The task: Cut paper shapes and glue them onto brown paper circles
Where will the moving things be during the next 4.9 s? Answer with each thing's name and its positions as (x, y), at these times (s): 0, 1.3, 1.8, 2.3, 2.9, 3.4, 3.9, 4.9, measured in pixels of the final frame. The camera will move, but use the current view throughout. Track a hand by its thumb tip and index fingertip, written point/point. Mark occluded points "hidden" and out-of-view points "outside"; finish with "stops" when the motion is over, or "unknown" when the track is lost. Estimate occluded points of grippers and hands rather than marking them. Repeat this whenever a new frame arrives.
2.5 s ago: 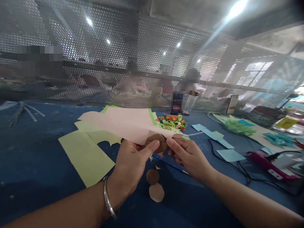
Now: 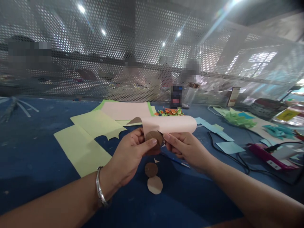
pink paper sheet: (167, 124) (166, 124) (167, 126) (167, 128) (162, 125) (159, 128) (162, 128) (167, 125)
small thread snips: (165, 137) (167, 136) (167, 137) (167, 137) (170, 135) (169, 142) (170, 142) (167, 136)
left hand: (161, 138)/(160, 130) (162, 141)/(163, 138) (162, 142)/(164, 136) (161, 145)/(164, 142) (160, 142)/(156, 138) (163, 148)/(161, 144) (162, 148)/(164, 145) (162, 141)/(160, 135)
right hand: (164, 134)/(170, 151) (167, 136)/(173, 150) (168, 138)/(176, 151) (168, 140)/(172, 151) (168, 141)/(172, 146) (163, 149)/(162, 138) (164, 149)/(161, 139) (168, 137)/(171, 150)

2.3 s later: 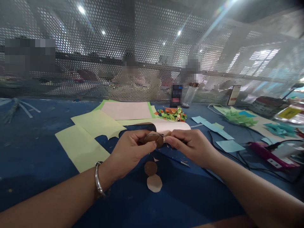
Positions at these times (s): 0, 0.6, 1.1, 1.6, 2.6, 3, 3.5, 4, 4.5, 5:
pink paper sheet: (165, 127) (160, 124) (157, 127) (160, 127) (165, 124) (165, 124) (165, 124) (166, 123) stops
left hand: (159, 143)/(163, 140) (159, 141)/(155, 137) (161, 147)/(160, 143) (161, 147)/(162, 143) (160, 140)/(158, 134) (162, 144)/(161, 139) (161, 146)/(162, 140) (161, 144)/(159, 140) (161, 147)/(163, 143) (159, 147)/(161, 145)
right hand: (166, 139)/(170, 149) (166, 139)/(171, 145) (161, 148)/(160, 137) (162, 148)/(160, 138) (166, 135)/(169, 149) (167, 138)/(169, 150) (167, 137)/(172, 151) (167, 137)/(172, 152) (166, 139)/(171, 151) (164, 138)/(172, 150)

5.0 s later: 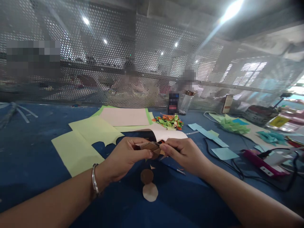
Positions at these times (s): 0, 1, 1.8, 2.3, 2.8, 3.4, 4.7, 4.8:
brown cardboard circle: (151, 149) (141, 135) (156, 143) (154, 145) (155, 149) (154, 150) (153, 153) (153, 153)
small thread snips: (161, 144) (164, 138) (171, 145) (164, 141) (165, 145) (165, 147) (162, 148) (163, 148)
left hand: (156, 155)/(158, 153) (148, 139)/(150, 133) (160, 147)/(160, 147) (160, 148)/(160, 148) (159, 153)/(159, 157) (157, 154)/(157, 158) (149, 157)/(154, 162) (150, 157)/(154, 162)
right hand: (161, 146)/(169, 158) (164, 140)/(165, 149) (160, 152)/(165, 155) (166, 143)/(166, 154) (165, 145)/(167, 158) (165, 146)/(169, 160) (162, 150)/(170, 162) (163, 149)/(170, 162)

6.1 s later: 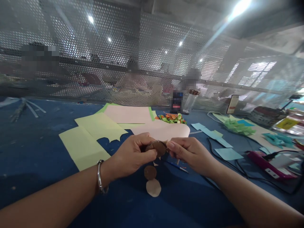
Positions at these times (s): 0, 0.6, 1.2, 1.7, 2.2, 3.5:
brown cardboard circle: (158, 148) (157, 148) (156, 151) (156, 153) (152, 144) (157, 144)
small thread snips: (167, 144) (166, 145) (166, 145) (166, 147) (169, 136) (167, 142)
left hand: (153, 153)/(156, 159) (154, 153)/(158, 159) (153, 155)/(151, 160) (154, 157)/(150, 163) (155, 149)/(156, 150) (161, 147)/(156, 144)
right hand: (168, 144)/(174, 159) (167, 144)/(174, 159) (166, 146)/(174, 159) (166, 147)/(176, 159) (171, 137)/(174, 152) (167, 144)/(171, 155)

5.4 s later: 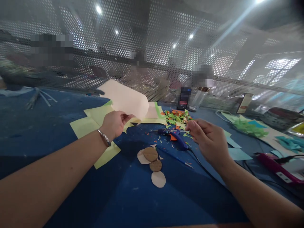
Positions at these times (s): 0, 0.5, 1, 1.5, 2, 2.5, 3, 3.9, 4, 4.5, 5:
pink paper sheet: (126, 100) (134, 111) stops
brown cardboard circle: (151, 154) (151, 154) (152, 153) (147, 142) (148, 138) (148, 138) hidden hidden hidden hidden hidden
small thread snips: (190, 126) (170, 136) (173, 149) (173, 151) (172, 151) (171, 152) (168, 152) stops
pink paper circle: (143, 157) (143, 157) (143, 157) (143, 157) (146, 150) (150, 144) (153, 137) (163, 139) (164, 140) (166, 138) (167, 137)
left hand: (132, 110)/(126, 117) (136, 111)/(132, 115) (159, 167)/(157, 150) (153, 146)/(146, 134) (151, 153)/(143, 145) (149, 152)/(144, 148) (159, 137)/(155, 128) (168, 140)/(166, 140) (166, 137)/(167, 139) stops
right hand: (188, 123)/(188, 133) (172, 136)/(181, 145) (167, 150)/(178, 154) (169, 151)/(179, 153) (168, 150)/(179, 153) (168, 152)/(179, 156) (170, 147)/(178, 147) (169, 146)/(167, 147) (170, 143)/(168, 145) (170, 143)/(171, 146) (170, 142)/(172, 146)

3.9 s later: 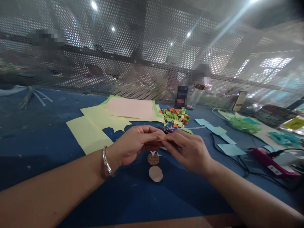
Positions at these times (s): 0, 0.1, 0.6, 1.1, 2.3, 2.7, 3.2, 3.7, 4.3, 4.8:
pink paper circle: (161, 136) (161, 137) (163, 135) (164, 134) (160, 137) (163, 138) (165, 137) (162, 140) (158, 147) (159, 137)
left hand: (165, 137)/(164, 137) (163, 134)/(164, 136) (165, 136)/(165, 137) (165, 134)/(163, 137) (158, 141)/(153, 143) (163, 141)/(162, 142) (162, 140)/(160, 142) (154, 145)/(153, 149) (161, 147)/(159, 147) (163, 139)/(162, 136)
right hand: (166, 143)/(164, 144) (167, 140)/(165, 143) (167, 140)/(168, 143) (167, 139)/(169, 143) (166, 140)/(169, 145) (166, 143)/(168, 147) (172, 143)/(174, 146) (172, 145)/(173, 147) (167, 146)/(168, 148) (167, 145)/(162, 142)

